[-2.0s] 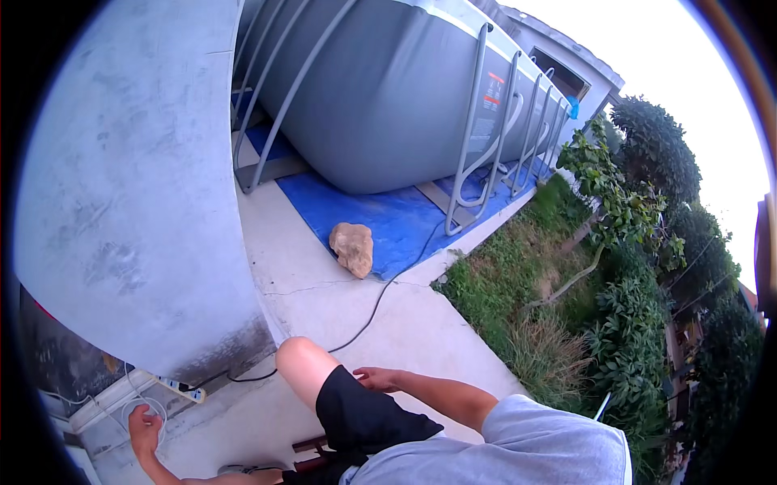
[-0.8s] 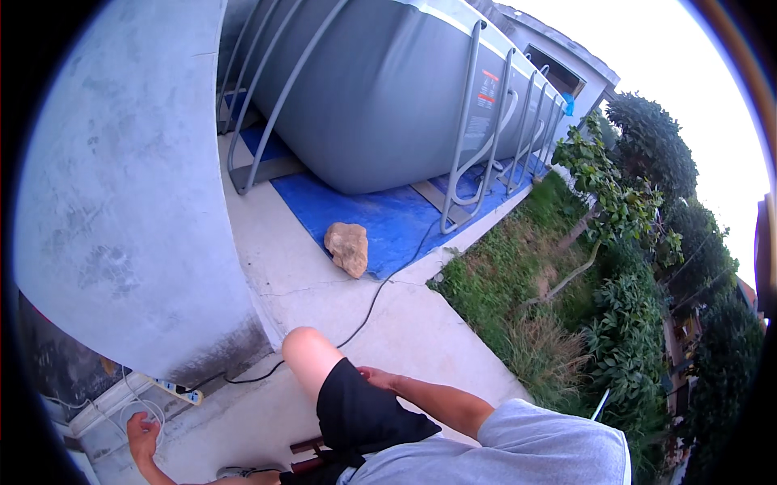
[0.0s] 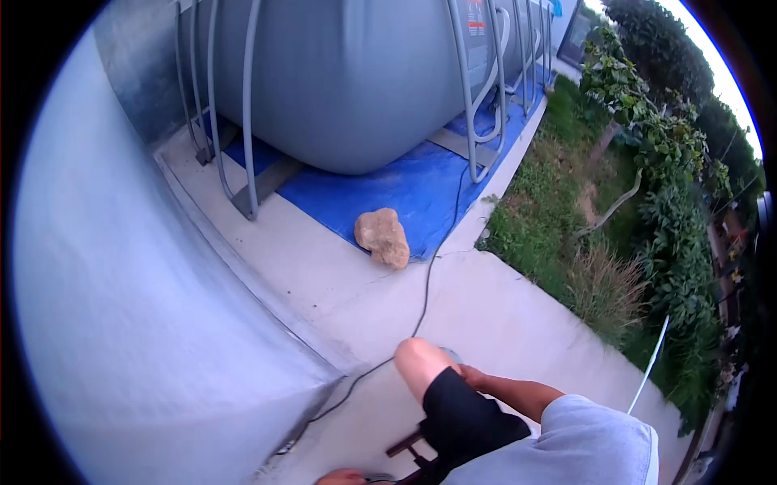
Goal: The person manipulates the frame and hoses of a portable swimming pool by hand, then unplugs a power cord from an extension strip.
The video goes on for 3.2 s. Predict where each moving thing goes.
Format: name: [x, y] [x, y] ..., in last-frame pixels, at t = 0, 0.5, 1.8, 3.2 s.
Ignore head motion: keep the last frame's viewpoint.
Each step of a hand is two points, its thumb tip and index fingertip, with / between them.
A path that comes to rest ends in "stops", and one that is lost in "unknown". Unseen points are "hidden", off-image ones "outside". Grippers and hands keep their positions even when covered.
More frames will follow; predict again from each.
left hand: [365, 482]/[366, 480] [385, 476]/[379, 458] [345, 303]/[334, 298] outside
right hand: [448, 387]/[448, 370] [514, 401]/[512, 403] [587, 304]/[582, 307] outside

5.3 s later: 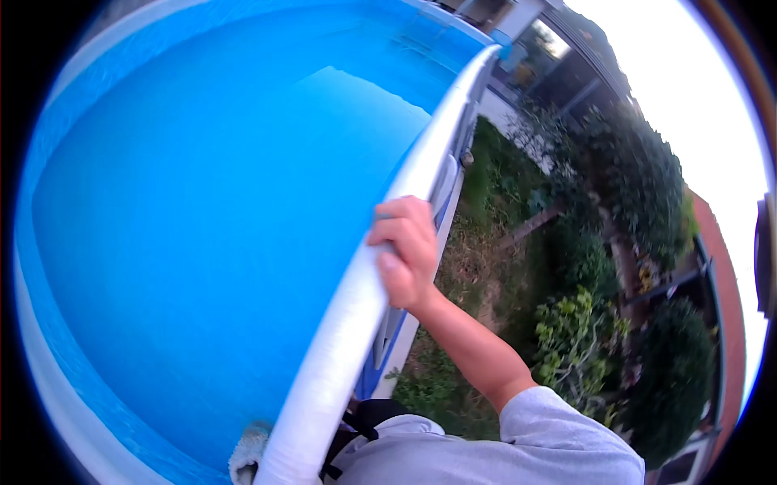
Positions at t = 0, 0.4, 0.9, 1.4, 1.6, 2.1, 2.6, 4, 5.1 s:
left hand: outside outside outside [516, 280]/[537, 254] [533, 176]/[543, 154] [504, 124]/[503, 105] [451, 78]/[433, 64] [438, 66]/[424, 59] [491, 266]/[490, 267]
right hand: [385, 256]/[386, 237] [375, 251]/[380, 243] [373, 257]/[379, 247] [420, 332]/[417, 310] [438, 364]/[434, 355] [455, 373]/[454, 368] [456, 332]/[455, 331] [483, 311]/[483, 314] [494, 59]/[493, 53]

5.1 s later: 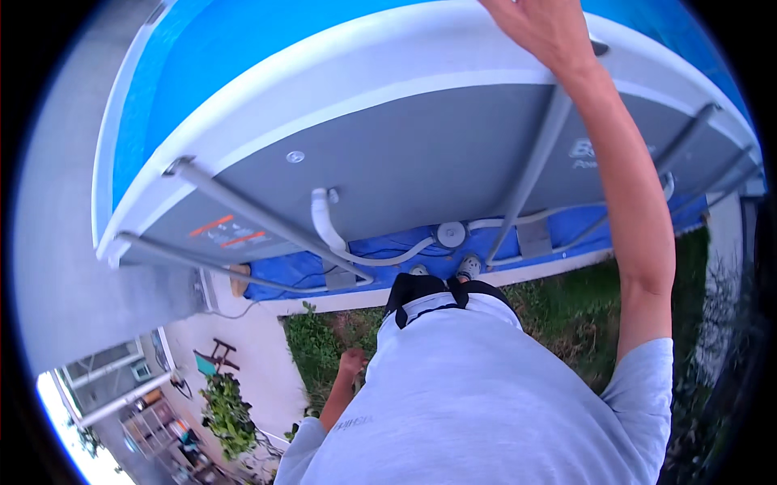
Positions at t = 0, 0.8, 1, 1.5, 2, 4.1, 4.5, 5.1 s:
left hand: [361, 352]/[363, 352] [359, 333]/[362, 330] [357, 332]/[360, 329] [366, 346]/[368, 343] [365, 341]/[368, 341] [360, 335]/[362, 332] [363, 331]/[364, 327] [380, 353]/[381, 351]

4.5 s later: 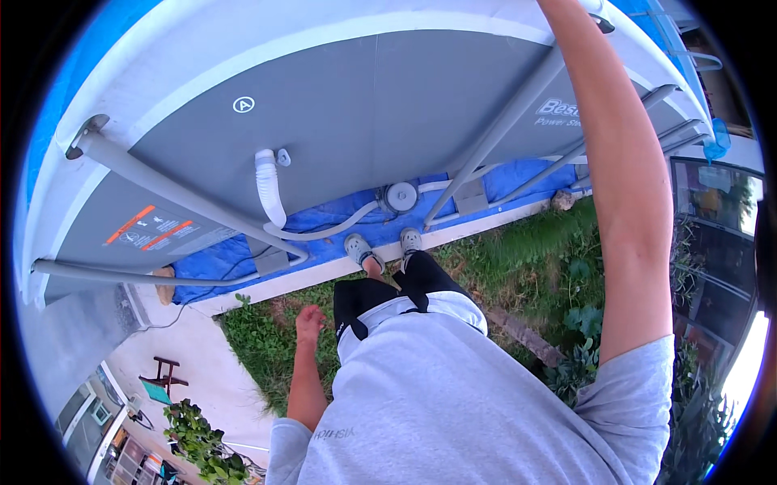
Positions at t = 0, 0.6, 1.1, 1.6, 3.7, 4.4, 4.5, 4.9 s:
left hand: [319, 312]/[319, 308] [341, 334]/[342, 331] [352, 334]/[352, 332] [358, 257]/[356, 245] [540, 18]/outside outside outside outside
right hand: outside outside outside [555, 102]/[567, 77] [470, 170]/[469, 175] [495, 165]/[491, 167] stops

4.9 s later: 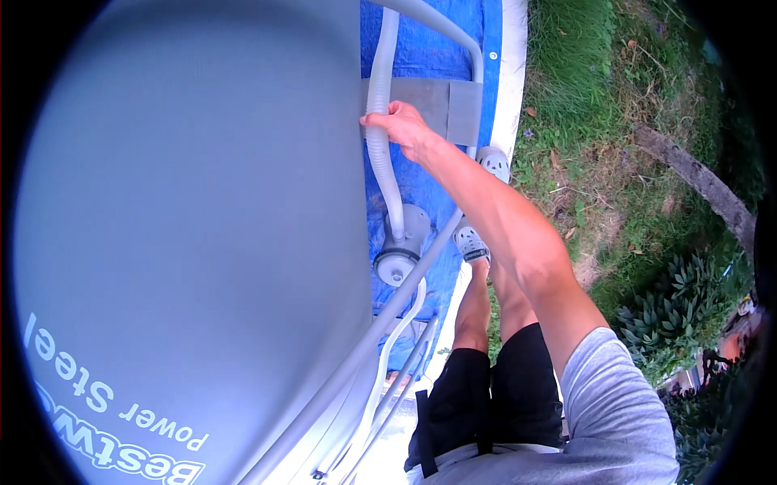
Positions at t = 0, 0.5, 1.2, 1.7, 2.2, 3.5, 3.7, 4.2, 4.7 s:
light grey corrugated pool hose: [376, 119] [374, 120] [375, 125] [374, 128] [372, 138] [380, 152] [395, 153] [388, 173] [383, 172]
left hand: outside/[131, 483] outside outside outside outside unknown
right hand: [363, 121]/[371, 118] [362, 123]/[372, 118] [361, 127]/[370, 123] [364, 127]/[370, 125] [361, 135]/[370, 129] [384, 140]/[393, 135] [393, 139]/[403, 134] stops

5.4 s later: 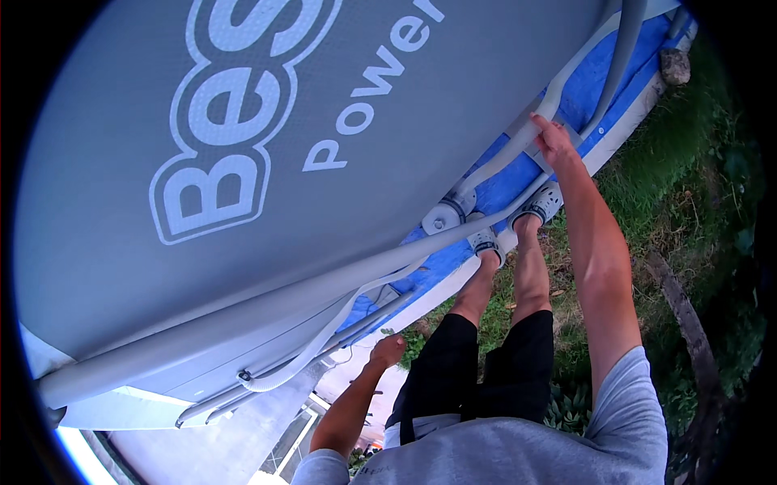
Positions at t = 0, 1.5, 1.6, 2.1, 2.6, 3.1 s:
light grey corrugated pool hose: [541, 119] [541, 120] [538, 118] [524, 128] stops
left hand: [404, 345]/[400, 345] [407, 357]/[406, 362] [410, 358]/[408, 362] [411, 358]/[409, 365] [402, 357]/[404, 361] [412, 360]/[414, 365]
right hand: [530, 114]/[533, 118] [544, 112]/[542, 115] [546, 112]/[545, 112] [548, 149]/[543, 147] [585, 282]/[583, 280] [585, 305]/[584, 300]

